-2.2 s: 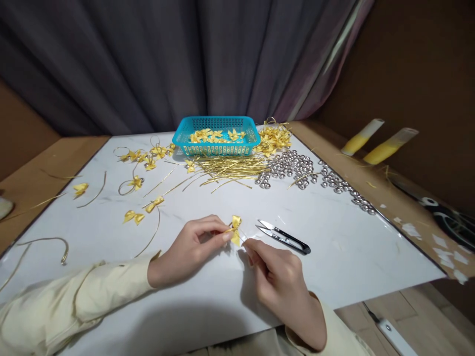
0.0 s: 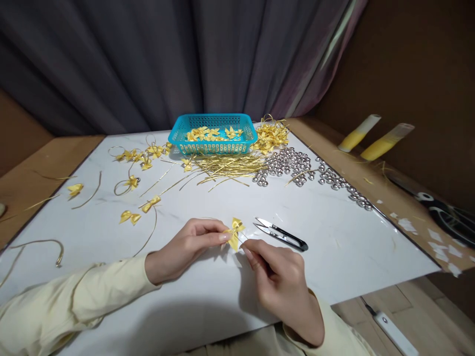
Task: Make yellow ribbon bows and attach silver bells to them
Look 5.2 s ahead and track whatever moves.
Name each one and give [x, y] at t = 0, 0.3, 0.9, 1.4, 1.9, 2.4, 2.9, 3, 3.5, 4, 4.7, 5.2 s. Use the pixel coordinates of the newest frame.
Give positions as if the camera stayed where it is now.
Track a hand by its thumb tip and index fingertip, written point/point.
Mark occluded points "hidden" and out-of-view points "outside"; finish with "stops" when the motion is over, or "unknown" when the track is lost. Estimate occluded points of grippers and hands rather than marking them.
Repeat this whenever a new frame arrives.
yellow ribbon bow with bell and cord loop: [235, 233] [233, 233] [235, 232] [234, 234] [236, 241] [238, 243] [235, 241] [236, 242] [223, 236] [225, 245] [225, 245] [231, 257]
sewing needle with thread: [240, 238] [238, 239] [239, 239] [239, 241] [238, 246] [240, 247] [238, 246] [239, 245] [224, 231] [227, 237] [226, 237] [233, 244]
left hand: [232, 237]/[231, 244] [230, 236]/[229, 247] [232, 238]/[233, 244] [230, 240]/[232, 248] [230, 246]/[232, 250] [232, 248]/[231, 254] [233, 243]/[229, 256] [233, 247]/[229, 260] [221, 238]/[222, 244] [222, 245]/[223, 250] [222, 247]/[222, 253] [228, 258]/[225, 266]
right hand: [256, 250]/[242, 258] [253, 252]/[240, 260] [251, 249]/[240, 258] [249, 250]/[239, 260] [263, 260]/[240, 259] [259, 255]/[239, 260] [248, 254]/[236, 264] [249, 252]/[238, 264] [238, 253]/[228, 254] [240, 251]/[234, 256] [241, 247]/[238, 255] [238, 243]/[245, 206]

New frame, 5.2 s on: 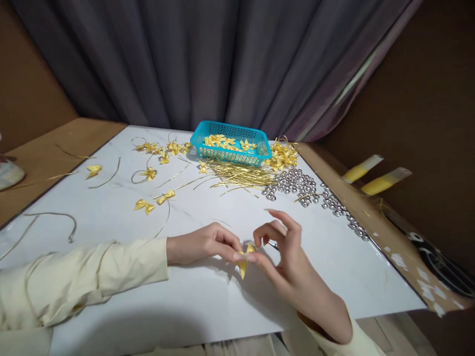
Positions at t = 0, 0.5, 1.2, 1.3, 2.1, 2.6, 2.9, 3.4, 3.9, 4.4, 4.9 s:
yellow ribbon bow with bell and cord loop: [245, 260] [244, 265] [247, 262] [247, 265] [249, 252] [251, 248] [248, 238] [248, 233] [248, 235] [251, 245] [256, 245]
sewing needle with thread: [252, 248] [277, 219] [317, 175] [314, 175] hidden hidden hidden hidden [291, 254] [317, 246] [258, 257]
left hand: [243, 260]/[239, 268] [243, 261]/[244, 269] [245, 266]/[239, 272] [244, 266]/[239, 273] [249, 252]/[241, 257] [251, 249]/[247, 258] [248, 238]/[241, 248] [246, 234]/[241, 242] [247, 235]/[242, 243] [250, 244]/[243, 254] [256, 249]/[254, 260]
right hand: [255, 248]/[268, 215] [244, 238]/[249, 202] [319, 170]/[348, 147] [318, 168]/[346, 148] [331, 240]/[311, 209] [278, 270]/[277, 290] [289, 282]/[277, 251] [298, 256]/[278, 238] [300, 266]/[287, 240] [313, 251]/[311, 224] [263, 258]/[256, 271]

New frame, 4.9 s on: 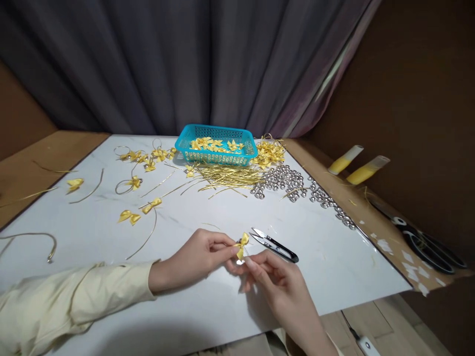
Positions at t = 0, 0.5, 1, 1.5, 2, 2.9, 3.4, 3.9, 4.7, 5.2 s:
yellow ribbon bow with bell and cord loop: [242, 245] [247, 244] [248, 240] [247, 247] [245, 254] [247, 255] [242, 268] [248, 259] [246, 259] [243, 265]
left hand: [241, 250]/[241, 260] [242, 255]/[248, 266] [246, 247]/[249, 257] [242, 250]/[242, 259] [243, 262]/[240, 271] [243, 262]/[239, 271] [241, 268]/[236, 284] [243, 269]/[238, 280] [242, 267]/[239, 278] [241, 268]/[231, 283]
right hand: [247, 258]/[242, 272] [245, 259]/[245, 283] [244, 261]/[242, 278] [247, 259]/[247, 250] [253, 269]/[249, 285] [260, 253]/[263, 273] [244, 253]/[245, 267] [260, 253]/[263, 271] [263, 275]/[263, 288] [243, 247]/[249, 265]

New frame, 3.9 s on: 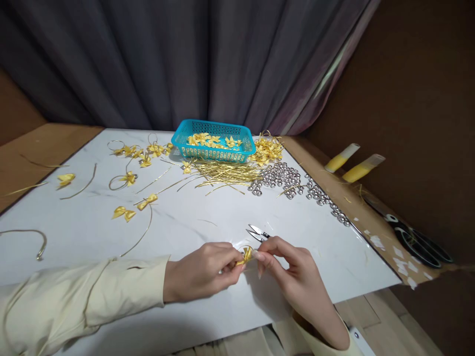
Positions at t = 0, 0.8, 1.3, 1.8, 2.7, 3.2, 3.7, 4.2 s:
yellow ribbon bow with bell and cord loop: [246, 255] [243, 255] [241, 261] [242, 253] [240, 242] [241, 246] [243, 246] [247, 238]
sewing needle with thread: hidden hidden hidden hidden [239, 259] [232, 268] [237, 259] [239, 253]
left hand: [241, 265]/[235, 276] [240, 264]/[236, 275] [239, 265]/[229, 279] [239, 261]/[237, 272] [239, 247]/[238, 256] [243, 249]/[238, 259] [243, 248]/[242, 257] [247, 245]/[244, 258]
right hand: [258, 250]/[260, 267] [260, 271]/[260, 283] [241, 244]/[247, 261] [251, 275]/[262, 296] [252, 262]/[251, 257] [236, 270]/[244, 281] [242, 267]/[244, 282] [244, 257]/[248, 281]

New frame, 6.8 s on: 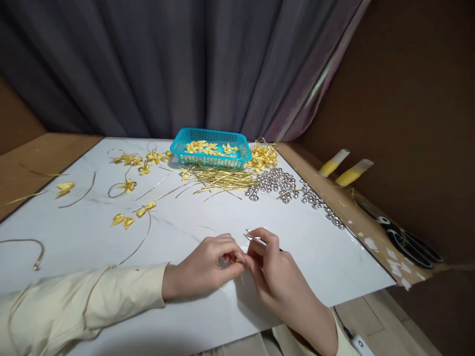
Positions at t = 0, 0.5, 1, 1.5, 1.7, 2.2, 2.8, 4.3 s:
yellow ribbon bow with bell and cord loop: [244, 260] [245, 271] [245, 265] [246, 272] [245, 271] [245, 271] [237, 253] [237, 247]
sewing needle with thread: hidden hidden hidden [287, 234] [311, 222] [302, 228] hidden hidden
left hand: [241, 265]/[244, 271] [250, 275]/[240, 279] [246, 273]/[238, 278] [245, 280]/[239, 285] [243, 279]/[236, 285] [243, 281]/[237, 282] [233, 260]/[235, 269] [231, 254]/[233, 260]
right hand: [250, 252]/[246, 237] [254, 248]/[260, 237] [248, 249]/[258, 231] [294, 221]/[316, 211] [312, 215]/[339, 207] [315, 213]/[319, 204] [247, 278]/[252, 268] [241, 277]/[254, 302]

